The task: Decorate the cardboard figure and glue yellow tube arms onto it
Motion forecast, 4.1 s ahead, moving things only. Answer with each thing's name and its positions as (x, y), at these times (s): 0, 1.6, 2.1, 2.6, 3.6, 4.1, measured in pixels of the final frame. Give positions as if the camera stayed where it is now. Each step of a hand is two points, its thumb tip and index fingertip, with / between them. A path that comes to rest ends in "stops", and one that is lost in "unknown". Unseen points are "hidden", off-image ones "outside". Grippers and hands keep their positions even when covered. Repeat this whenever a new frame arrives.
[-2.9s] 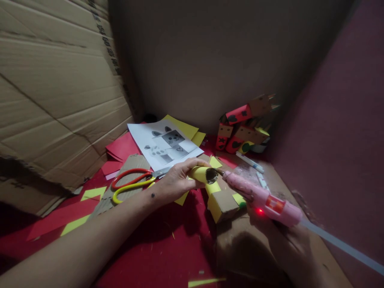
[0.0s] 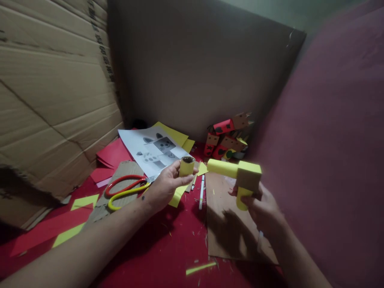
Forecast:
short yellow paper tube: (187, 166) (217, 184) (213, 181) stops
cardboard figure with yellow tubes: (245, 177) (251, 178) (245, 179) (244, 181) (243, 185) (230, 185)
left hand: (197, 177)/(195, 167) (226, 198)/(221, 182) (223, 189)/(216, 183) (222, 189)/(216, 184) (222, 191)/(218, 183) (223, 192)/(219, 183)
right hand: (240, 195)/(238, 182) (240, 189)/(246, 178) (235, 194)/(241, 181) (238, 195)/(241, 183) (251, 199)/(253, 172) (228, 181)/(215, 172)

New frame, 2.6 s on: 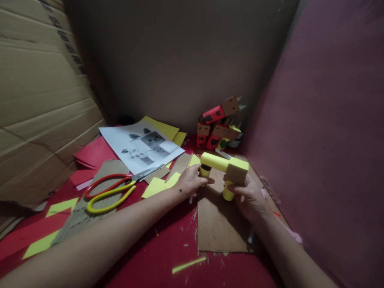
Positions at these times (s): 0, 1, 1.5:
cardboard figure with yellow tubes: (232, 171) (231, 176) (218, 177)
right hand: (228, 186)/(232, 173) (242, 190)/(244, 161) (218, 172)/(204, 164)

